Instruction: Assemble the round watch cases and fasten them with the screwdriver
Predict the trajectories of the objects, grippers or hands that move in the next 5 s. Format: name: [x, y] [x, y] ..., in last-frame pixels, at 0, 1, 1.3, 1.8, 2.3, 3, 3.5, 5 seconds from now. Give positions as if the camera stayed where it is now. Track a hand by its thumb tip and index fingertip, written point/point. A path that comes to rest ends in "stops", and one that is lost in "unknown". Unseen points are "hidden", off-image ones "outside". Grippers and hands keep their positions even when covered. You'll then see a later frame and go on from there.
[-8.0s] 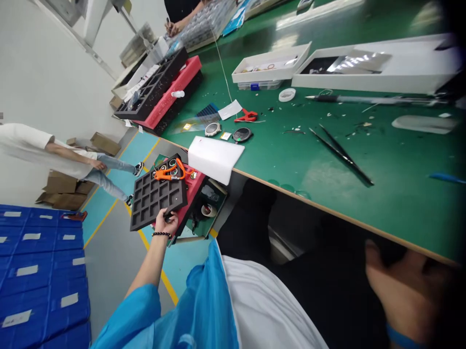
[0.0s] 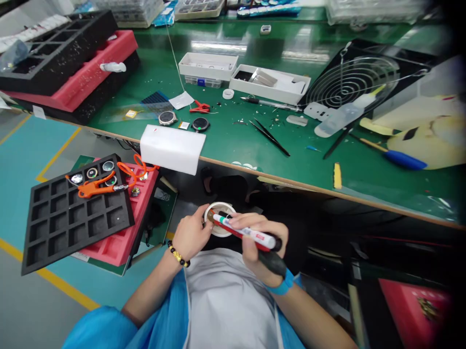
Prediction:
white round tool cup: [220, 219] [211, 208] [213, 210] [219, 212] [225, 213] [219, 214] [215, 212] [214, 211]
marker and black-handled screwdriver bunch: [253, 239] [217, 230] [220, 232] [226, 232] [234, 223] [216, 219] [214, 219] [208, 220]
small clear plastic bag: hidden hidden hidden hidden hidden [228, 217] hidden [243, 203]
left hand: [208, 222]/[211, 207] [200, 211]/[201, 199] [202, 212]/[203, 199] [210, 214]/[211, 202] [216, 214]/[220, 206] [208, 218]/[212, 205] [208, 218]/[210, 205] [203, 217]/[206, 206]
right hand: [243, 234]/[256, 230] [212, 233]/[209, 222] [213, 234]/[210, 223] [219, 228]/[219, 217] [224, 216]/[229, 212] [240, 216]/[232, 210] [222, 211]/[213, 208] [259, 204]/[257, 201]

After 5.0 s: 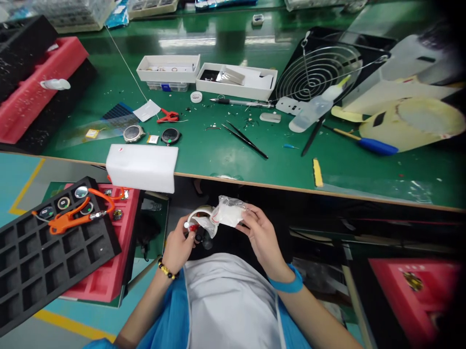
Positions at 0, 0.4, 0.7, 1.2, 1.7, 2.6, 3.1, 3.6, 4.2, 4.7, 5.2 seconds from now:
white round tool cup: [202, 222] [201, 222] [203, 221] [204, 219] [193, 220] hidden hidden [155, 219] [155, 219] [155, 219] hidden
marker and black-handled screwdriver bunch: [198, 234] [198, 233] [202, 233] [204, 231] [186, 230] hidden hidden hidden hidden hidden hidden
small clear plastic bag: [229, 211] [231, 207] [211, 215] [215, 211] [224, 202] [233, 203] [233, 203] [233, 203] [242, 215] [314, 261] hidden
left hand: [192, 232]/[194, 219] [191, 230]/[192, 218] [196, 229]/[195, 215] [197, 228]/[197, 214] [183, 227]/[183, 220] unknown
right hand: [244, 211]/[243, 206] [248, 214]/[249, 203] [231, 228]/[217, 219] [229, 217]/[224, 214] [237, 206]/[234, 206] [236, 205]/[235, 204] unknown

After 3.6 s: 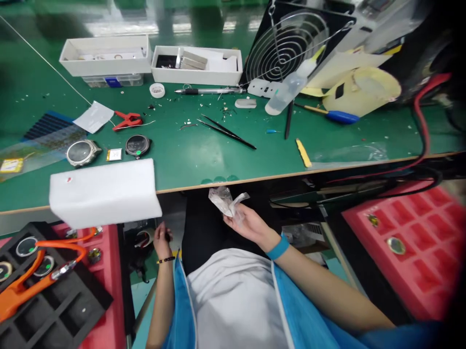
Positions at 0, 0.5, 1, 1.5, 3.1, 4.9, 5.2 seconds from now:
small clear plastic bag: [226, 202] [239, 212] [306, 231] hidden hidden hidden hidden
round dark watch case: hidden hidden hidden [241, 214] hidden [302, 145] [326, 23]
right hand: [230, 207]/[228, 205] [253, 219]/[242, 208] [311, 230]/[305, 230] [279, 234]/[277, 234] [292, 217]/[288, 208] unknown

